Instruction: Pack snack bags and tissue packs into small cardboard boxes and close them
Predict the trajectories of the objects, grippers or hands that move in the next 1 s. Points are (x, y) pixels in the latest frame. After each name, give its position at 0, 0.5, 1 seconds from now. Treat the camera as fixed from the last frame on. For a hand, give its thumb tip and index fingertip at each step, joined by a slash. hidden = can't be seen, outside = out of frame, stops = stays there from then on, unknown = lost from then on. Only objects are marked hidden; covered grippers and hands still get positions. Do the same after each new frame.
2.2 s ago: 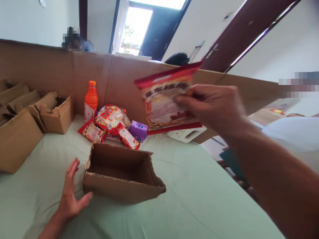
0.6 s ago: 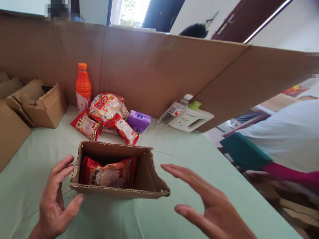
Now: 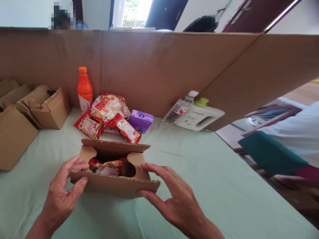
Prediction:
left hand: (82, 175)/(80, 156) (85, 171)/(90, 155) (85, 168)/(92, 159)
right hand: (143, 187)/(144, 163) (138, 182)/(131, 164) (134, 198)/(119, 158)

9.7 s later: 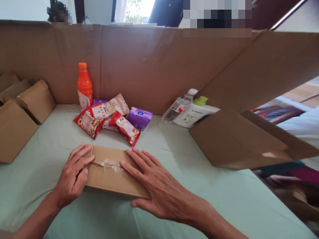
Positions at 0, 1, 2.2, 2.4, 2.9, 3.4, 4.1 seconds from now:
small cardboard box: (117, 173) outside hidden hidden (246, 181) stops
small cardboard box: (15, 131) hidden outside (12, 143) (83, 156) (83, 161) (101, 169)
left hand: (85, 168)/(96, 158) (104, 184)/(110, 173) outside (7, 153)/(15, 149) (56, 183)/(51, 167) (64, 182)/(57, 166) (74, 185)/(73, 172)
right hand: (133, 203)/(122, 163) outside unknown

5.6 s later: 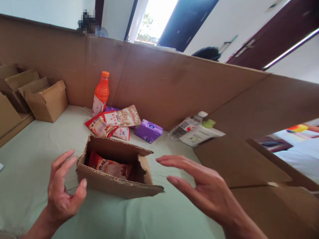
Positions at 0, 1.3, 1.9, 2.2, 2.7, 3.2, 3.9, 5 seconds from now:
small cardboard box: (117, 168) (113, 166) (198, 164) (214, 152) (212, 159) stops
small cardboard box: (47, 101) (47, 101) (47, 101) (47, 101) (47, 101) (49, 100) (99, 175) (116, 173)
left hand: (82, 177)/(75, 159) (88, 163)/(96, 157) (118, 178)/(122, 173) (109, 179)/(113, 175) (85, 159)/(88, 152) (49, 99)/(47, 94) (48, 202)/(58, 202) (87, 190)/(77, 168)
right hand: (166, 174)/(157, 164) (128, 196)/(116, 159) (214, 178)/(216, 162) (219, 152)/(230, 149) (152, 175)/(148, 168) unknown

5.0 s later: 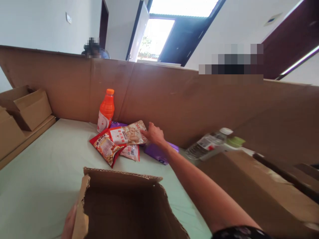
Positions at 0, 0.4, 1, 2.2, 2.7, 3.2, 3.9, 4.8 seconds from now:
small cardboard box: (127, 207) (123, 210) (130, 208) (149, 224) stops
beige and red nut pouch: (130, 133) (145, 136) outside outside outside outside outside outside
left hand: (90, 229)/(79, 197) (85, 230)/(74, 203) (101, 216)/(82, 188) outside outside outside outside outside/(98, 235)
right hand: (141, 129)/(145, 127) (158, 131)/(158, 133) outside outside outside outside outside outside

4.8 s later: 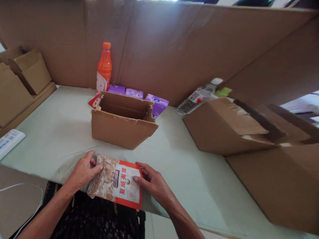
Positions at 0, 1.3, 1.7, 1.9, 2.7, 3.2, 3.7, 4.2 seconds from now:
small cardboard box: (123, 121) (123, 121) (123, 121) (123, 121) (122, 115) (116, 130) (117, 133) (108, 132)
beige and red nut pouch: (117, 181) (138, 97) (137, 101) (131, 110) (120, 108) (120, 108) hidden hidden
left hand: (102, 165)/(98, 154) (126, 81)/(123, 77) (125, 90)/(125, 86) (111, 106)/(113, 103) (101, 117)/(101, 106) (89, 137)/(95, 127) (89, 133)/(92, 118) (89, 132)/(95, 124)
right hand: (134, 176)/(134, 165) (154, 97)/(162, 96) (153, 105)/(158, 104) (147, 112)/(148, 115) (141, 128)/(141, 116) (138, 143)/(138, 133) (134, 140)/(129, 132) (119, 156)/(110, 126)

